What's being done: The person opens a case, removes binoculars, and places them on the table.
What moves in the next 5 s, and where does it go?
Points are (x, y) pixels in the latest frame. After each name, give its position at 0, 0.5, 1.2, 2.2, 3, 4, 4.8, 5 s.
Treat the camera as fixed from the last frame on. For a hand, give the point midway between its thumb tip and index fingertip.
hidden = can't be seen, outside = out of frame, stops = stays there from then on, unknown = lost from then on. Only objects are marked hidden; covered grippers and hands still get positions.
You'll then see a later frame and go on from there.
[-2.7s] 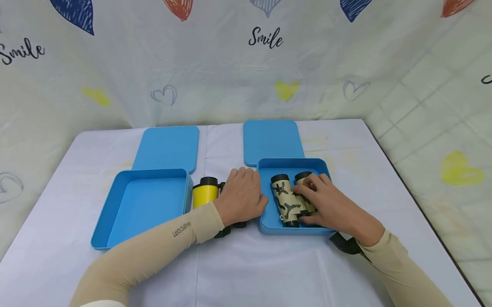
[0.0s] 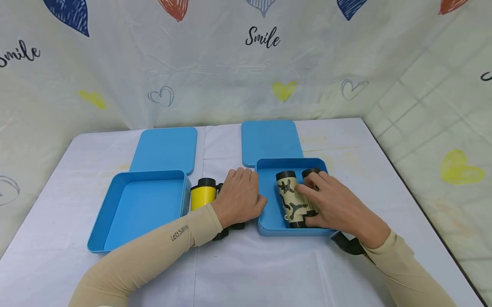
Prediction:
camouflage binoculars: (303, 199) (304, 197) (308, 191) (335, 179) (351, 176) (364, 184) (365, 190) (362, 192)
right hand: (307, 207) (308, 206) (313, 200) (340, 184) (355, 182) (366, 189) (369, 198) (366, 199)

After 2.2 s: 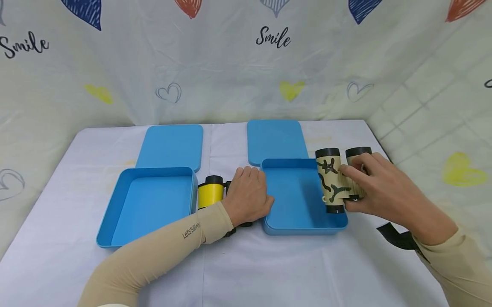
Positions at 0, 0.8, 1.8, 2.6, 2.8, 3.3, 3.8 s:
camouflage binoculars: (345, 179) (361, 177) (372, 184) (370, 191) (368, 193) (366, 193) (364, 195)
right hand: (350, 184) (365, 182) (374, 190) (374, 199) (372, 200) (369, 200) (367, 201)

